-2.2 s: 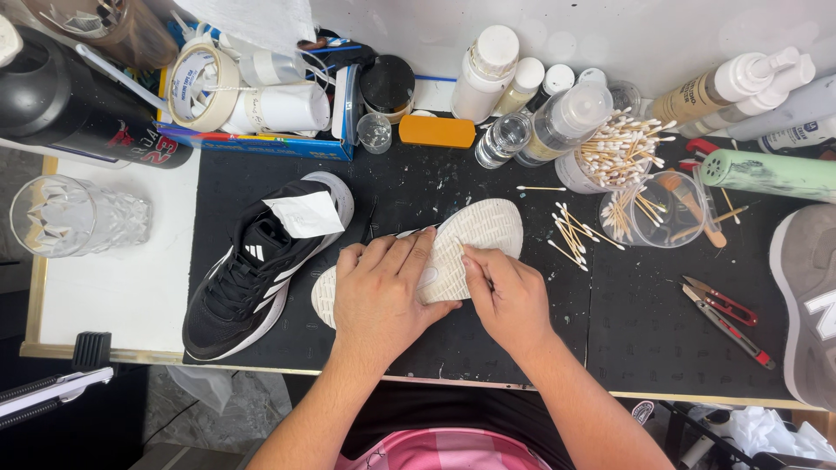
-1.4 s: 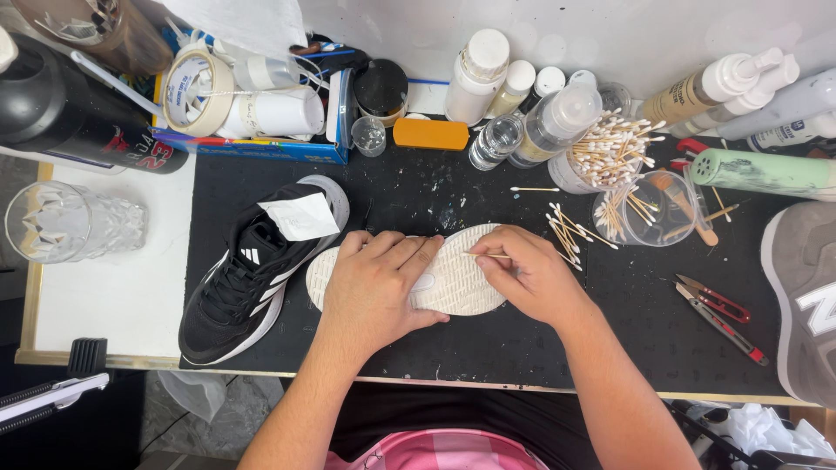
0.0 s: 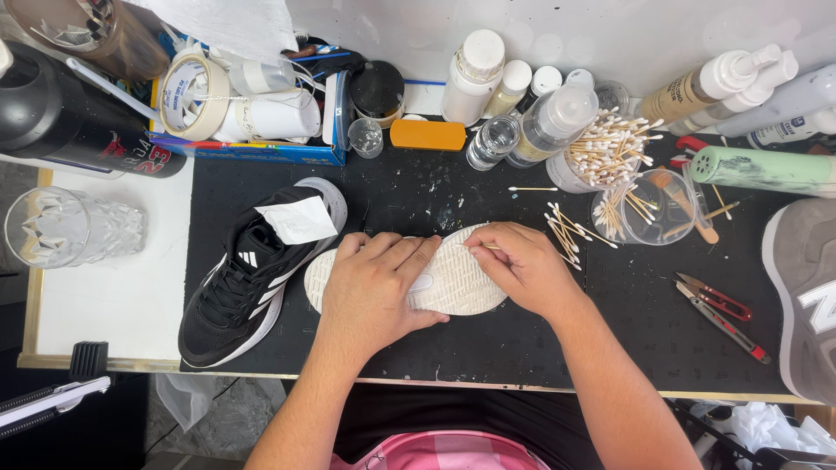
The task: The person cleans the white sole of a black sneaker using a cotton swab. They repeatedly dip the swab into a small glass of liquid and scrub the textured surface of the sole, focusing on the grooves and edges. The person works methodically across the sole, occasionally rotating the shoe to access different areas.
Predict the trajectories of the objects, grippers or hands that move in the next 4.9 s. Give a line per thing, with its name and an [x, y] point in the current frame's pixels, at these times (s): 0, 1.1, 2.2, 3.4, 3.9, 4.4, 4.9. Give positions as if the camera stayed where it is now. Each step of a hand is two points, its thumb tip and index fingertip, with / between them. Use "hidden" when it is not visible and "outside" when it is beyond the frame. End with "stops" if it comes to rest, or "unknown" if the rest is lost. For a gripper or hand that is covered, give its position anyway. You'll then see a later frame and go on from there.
wooden cotton swab: [489, 247] [515, 126] [489, 256] stops
right hand: [475, 256]/[472, 245] [522, 135]/[526, 132] [476, 266]/[473, 254] [471, 261]/[470, 250] stops

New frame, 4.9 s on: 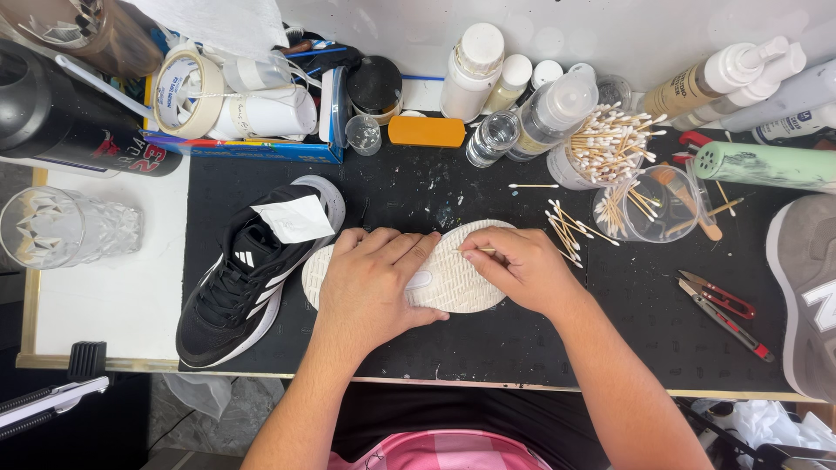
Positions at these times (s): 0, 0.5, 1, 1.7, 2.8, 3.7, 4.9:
right hand: [469, 256]/[466, 246] [465, 255]/[463, 246] [465, 254]/[464, 247] [463, 256]/[460, 247] [462, 252]/[461, 244] [456, 259]/[458, 252] [452, 254]/[454, 247]

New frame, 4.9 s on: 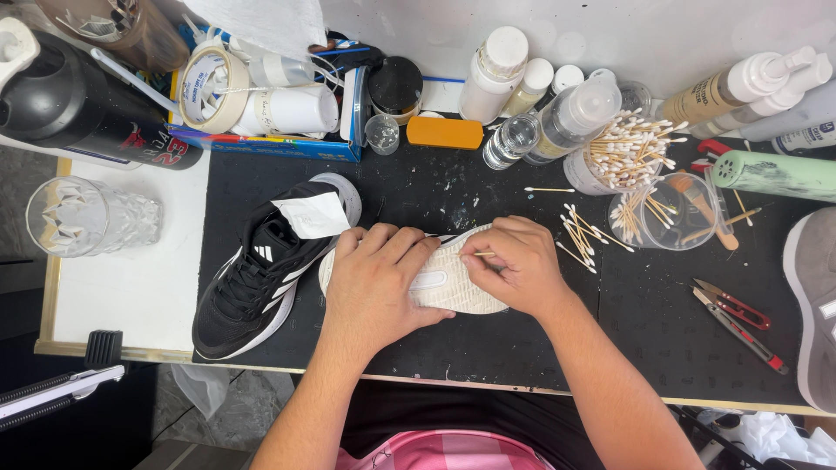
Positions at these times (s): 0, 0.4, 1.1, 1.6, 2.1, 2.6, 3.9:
wooden cotton swab: [485, 253] [482, 247] [477, 260] [475, 258] [479, 260] [485, 263] [491, 270]
right hand: [468, 257]/[470, 250] [463, 252]/[468, 246] [460, 265]/[463, 258] [457, 265]/[461, 259] [460, 268]/[464, 262] [467, 271]/[470, 264] [475, 277]/[479, 272]

